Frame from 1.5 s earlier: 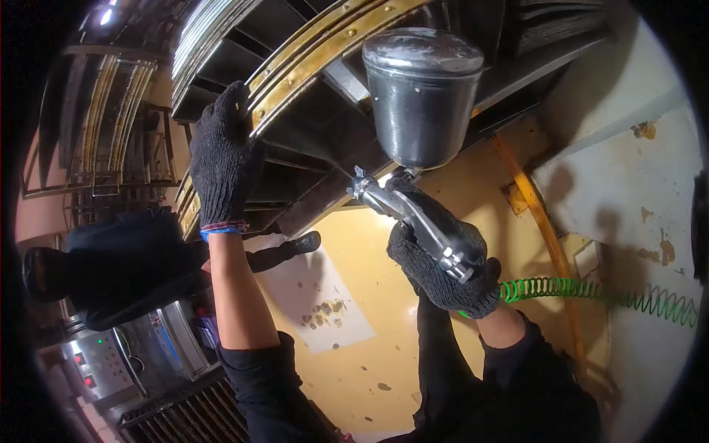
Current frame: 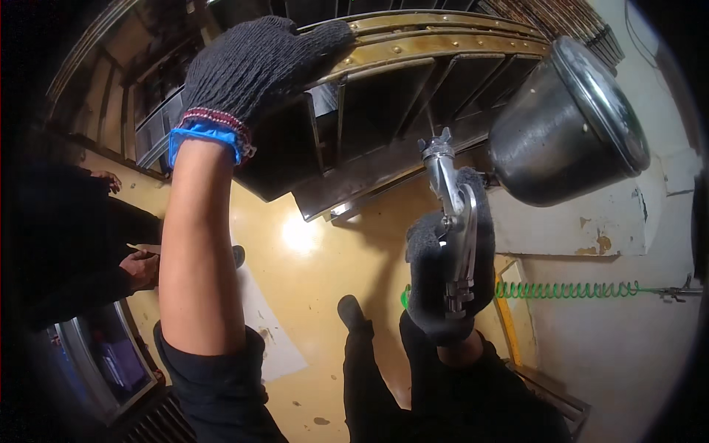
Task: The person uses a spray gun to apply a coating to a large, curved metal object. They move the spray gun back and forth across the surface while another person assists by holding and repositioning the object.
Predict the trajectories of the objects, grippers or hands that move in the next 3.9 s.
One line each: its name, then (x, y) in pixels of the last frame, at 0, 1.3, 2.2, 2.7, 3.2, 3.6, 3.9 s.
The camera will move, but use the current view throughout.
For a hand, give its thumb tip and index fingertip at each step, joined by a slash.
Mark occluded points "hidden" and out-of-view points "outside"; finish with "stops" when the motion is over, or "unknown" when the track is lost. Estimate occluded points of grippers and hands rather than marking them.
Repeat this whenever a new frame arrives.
metal spray gun with cup: (515, 172) (433, 176) (452, 151) (468, 162) (452, 190) (443, 209) (465, 190)
gold-rimmed strapped loaf pans: (371, 94) (368, 95) (347, 91) (356, 93) (377, 98) (358, 106) (348, 120)
green coiled air hose: (559, 290) (555, 274) (576, 269) (581, 261) (553, 304) (528, 328) (522, 333)
left hand: (344, 44)/(286, 49) (314, 34)/(270, 32) (272, 34)/(243, 42) (275, 36)/(245, 43) (280, 54)/(266, 43) (328, 40)/(303, 49) (330, 32)/(291, 64)
right hand: (446, 249)/(428, 227) (403, 251)/(406, 207) (431, 242)/(435, 189) (445, 241)/(446, 199) (409, 255)/(418, 212) (367, 309)/(364, 279) (374, 293)/(378, 265)

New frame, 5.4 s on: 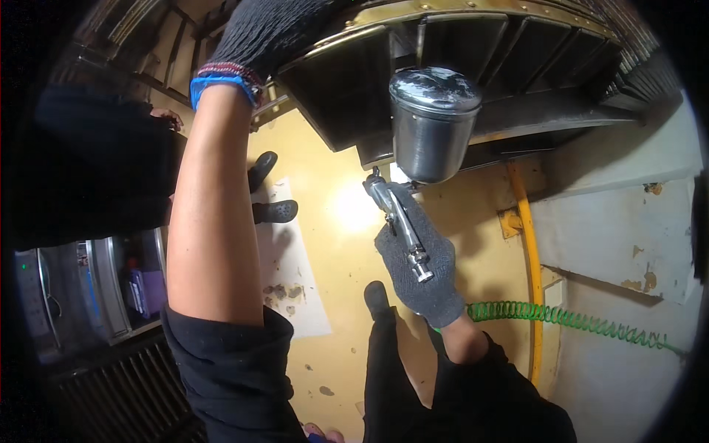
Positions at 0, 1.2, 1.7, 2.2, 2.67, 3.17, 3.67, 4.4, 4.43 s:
metal spray gun with cup: (427, 166) (449, 141) (447, 188) (551, 234) (668, 139) (662, 84) (606, 22) (581, 25) (580, 24)
gold-rimmed strapped loaf pans: (443, 55) (394, 51) (422, 56) (462, 56) outside stops
rusty strapped loaf pans: hidden hidden hidden outside outside outside (422, 30) (414, 46) (415, 46)
green coiled air hose: (565, 318) (596, 304) (601, 316) (641, 341) hidden hidden hidden hidden hidden
left hand: outside/(349, 2) (292, 30)/(309, 8) (301, 29)/(316, 11) (297, 26)/(279, 33) outside outside outside (305, 45)/(271, 47) (306, 45)/(273, 48)
right hand: (382, 238)/(392, 191) (400, 237)/(409, 175) (423, 262)/(421, 211) (515, 308)/(531, 263) (641, 182)/(647, 154) (646, 111)/(651, 95) (603, 44)/(597, 26) (572, 44)/(568, 25) (571, 43)/(567, 25)

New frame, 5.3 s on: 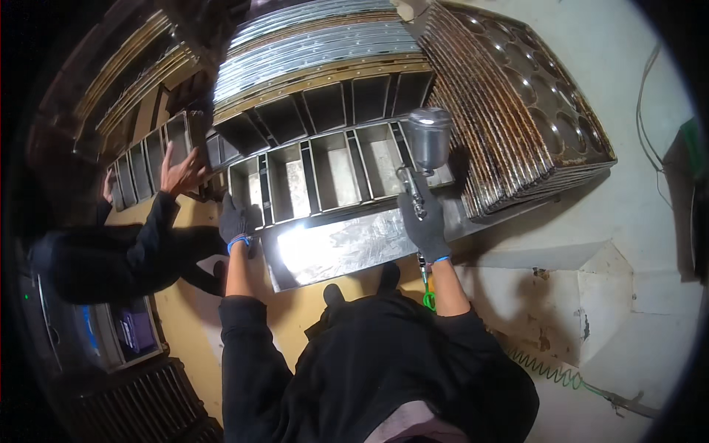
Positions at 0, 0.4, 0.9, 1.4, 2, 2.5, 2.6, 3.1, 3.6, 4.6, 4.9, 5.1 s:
metal spray gun with cup: (427, 161) (390, 167) (371, 176) (308, 185) (270, 198) (260, 196) (272, 187) (405, 211) (494, 223) stops
rusty strapped loaf pans: (336, 174) (339, 173) (339, 175) (327, 177) (328, 176) (322, 176) (338, 173) (336, 175) (335, 187) (358, 207) stops
green coiled air hose: (528, 363) (502, 376) (473, 379) (438, 393) (414, 384) (424, 402) (440, 400) (479, 357) (517, 357) (485, 330) (483, 326) (482, 325)
left hand: (238, 198)/(229, 193) (243, 205)/(234, 199) (249, 206)/(242, 198) (249, 205)/(241, 195) (257, 209)/(250, 199) (254, 211)/(247, 198) (269, 209)/(261, 195) (305, 151)/(304, 145) (305, 178)/(299, 176) (363, 199)/(369, 155) stops
right hand: (403, 199)/(410, 173) (367, 209)/(372, 181) (346, 212)/(352, 186) (294, 227)/(296, 199) (263, 238)/(264, 211) (254, 233)/(254, 209) (266, 227)/(266, 203) (381, 259)/(383, 234) (458, 265)/(464, 242) (448, 239)/(463, 225) (452, 247)/(467, 227) (447, 249)/(460, 232)

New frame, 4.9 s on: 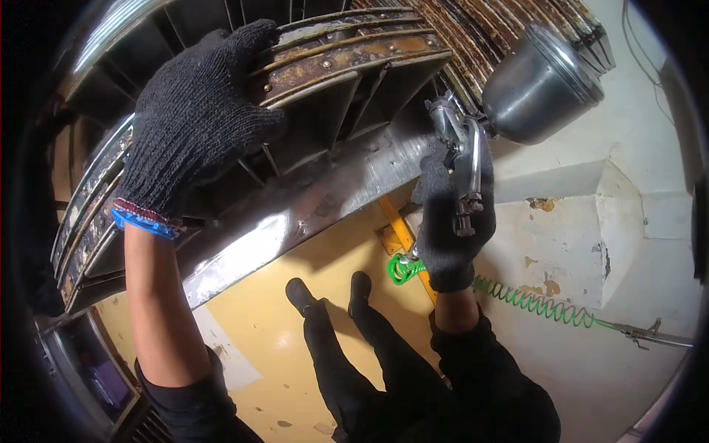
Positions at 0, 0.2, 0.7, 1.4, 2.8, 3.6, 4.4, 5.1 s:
metal spray gun with cup: (504, 120) (501, 123) (477, 139) (445, 153) (430, 158) (465, 159) (469, 178) (482, 236)
rusty strapped loaf pans: (255, 138) (257, 138) (261, 130) (260, 125) (266, 118) (277, 143) (273, 149) (243, 195)
green coiled air hose: (526, 301) (524, 299) (515, 295) (519, 289) (536, 270) (556, 245) (553, 273) (516, 357)
left hand: (253, 115)/(261, 32) (252, 110)/(263, 29) (250, 105)/(265, 25) (241, 112)/(259, 26) (225, 129)/(247, 34) (241, 161)/(245, 54) (249, 160)/(248, 58) (328, 125)/(297, 51)
right hand: (442, 172)/(460, 135) (432, 180)/(452, 145) (414, 197)/(419, 174) (423, 198)/(407, 176) (414, 230)/(425, 186) (453, 247)/(466, 191) (436, 243)/(441, 203) (395, 304)/(406, 264)

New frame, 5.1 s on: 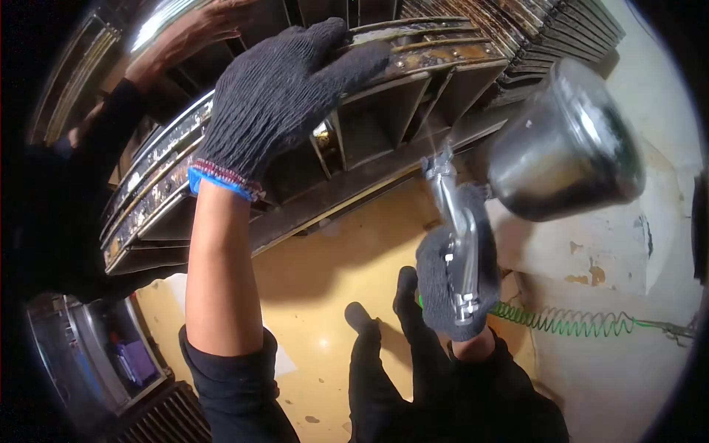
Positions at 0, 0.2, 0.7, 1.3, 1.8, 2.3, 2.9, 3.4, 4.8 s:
metal spray gun with cup: (512, 188) (518, 175) (496, 180) (464, 185) (442, 183) (437, 182) (441, 164) (469, 162) (416, 212)
rusty strapped loaf pans: (294, 138) (287, 151) (278, 157) (284, 161) (287, 145) (329, 125) (317, 127) (333, 115) (240, 164)
green coiled air hose: (554, 321) (542, 325) (516, 321) (507, 325) (536, 306) (553, 303) (566, 283) (581, 296) (432, 364)
left hand: (364, 78)/(338, 31) (343, 61)/(373, 31) (359, 44)/(374, 27) (382, 30)/(350, 45) (370, 23)/(340, 43) (313, 46)/(306, 32) (297, 44)/(289, 42) (302, 49)/(296, 42) (220, 98)/(209, 100)
right hand: (430, 258)/(442, 217) (443, 241)/(459, 201) (434, 239)/(455, 200) (416, 238)/(413, 226) (401, 252)/(406, 225) (433, 246)/(408, 221) (458, 214)/(414, 211) (464, 218)/(426, 209) (382, 272)/(354, 267)

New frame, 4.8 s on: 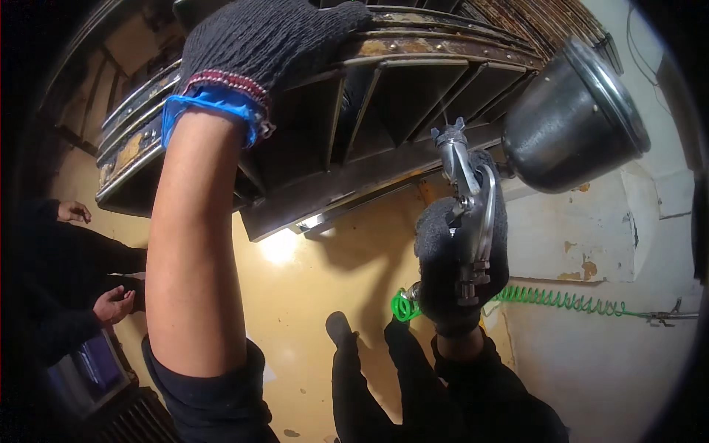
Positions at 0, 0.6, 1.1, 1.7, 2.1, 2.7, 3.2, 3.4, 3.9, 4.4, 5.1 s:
metal spray gun with cup: (525, 161) (479, 173) (462, 176) (425, 181) (420, 176) (436, 162) (466, 170) (461, 186) (437, 220) (436, 211) (398, 209)
rusty strapped loaf pans: (310, 105) (292, 121) (297, 124) (335, 97) (333, 96) (328, 100) (329, 89) (354, 90) (286, 124) (265, 145) (273, 148)
green coiled air hose: (543, 297) (511, 327) (522, 303) (548, 296) (546, 285) (567, 278) (563, 281) (563, 287) (519, 363) (486, 376) (477, 389)
left hand: (324, 25)/(294, 28) outside/(287, 46) outside/(293, 53) (256, 33)/(283, 9) (255, 45)/(289, 15) (267, 43)/(267, 36) (248, 53)/(267, 27) (231, 55)/(248, 21) (211, 66)/(183, 82) (223, 33)/(184, 120) (230, 32)/(191, 108)
right hand: (482, 221)/(456, 216) (411, 236)/(413, 231) (416, 233)/(418, 211) (397, 250)/(395, 208) (414, 235)/(381, 211) (441, 224)/(405, 209) (461, 226)/(432, 208) (428, 262)/(433, 210) (364, 301)/(370, 262) (346, 304)/(356, 270) (337, 278)/(347, 235)

